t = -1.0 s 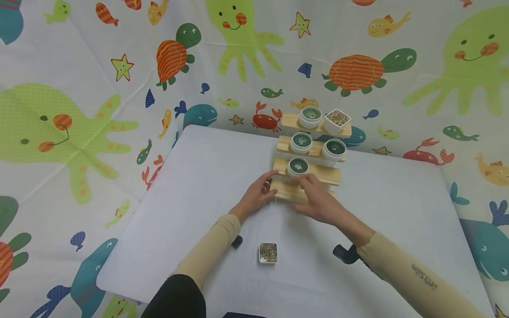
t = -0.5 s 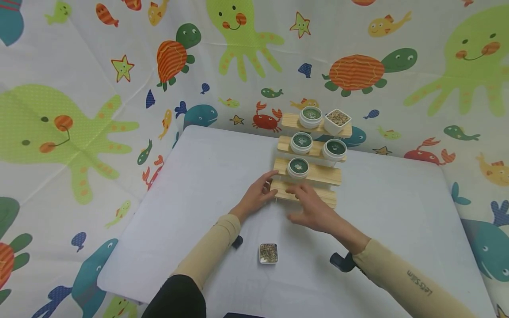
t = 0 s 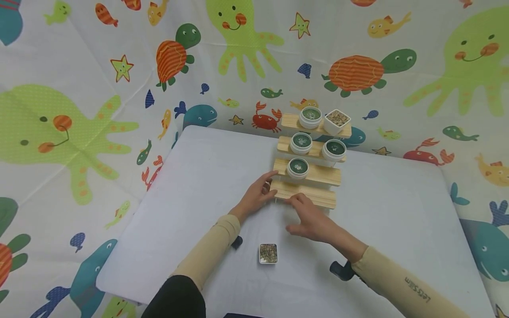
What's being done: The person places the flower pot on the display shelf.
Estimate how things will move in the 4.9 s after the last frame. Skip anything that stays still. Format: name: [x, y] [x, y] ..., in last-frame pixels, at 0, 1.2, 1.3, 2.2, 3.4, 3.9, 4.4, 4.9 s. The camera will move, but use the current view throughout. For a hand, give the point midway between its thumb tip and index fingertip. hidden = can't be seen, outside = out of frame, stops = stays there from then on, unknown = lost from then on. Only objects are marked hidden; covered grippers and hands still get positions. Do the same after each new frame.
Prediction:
square white pot with pebbles: [268, 254] [268, 254] [268, 254] [268, 253] [274, 239] [285, 224] [290, 215] [302, 202]
right hand: [281, 217] [271, 242] [270, 245] [266, 255] [272, 242] [282, 226] [289, 216] [300, 204]

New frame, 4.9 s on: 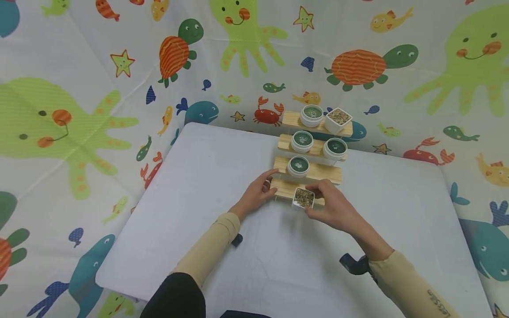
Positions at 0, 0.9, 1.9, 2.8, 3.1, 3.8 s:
square white pot with pebbles: [304, 199] [320, 181] [328, 171] stops
right hand: [302, 200] [320, 181] [328, 171] stops

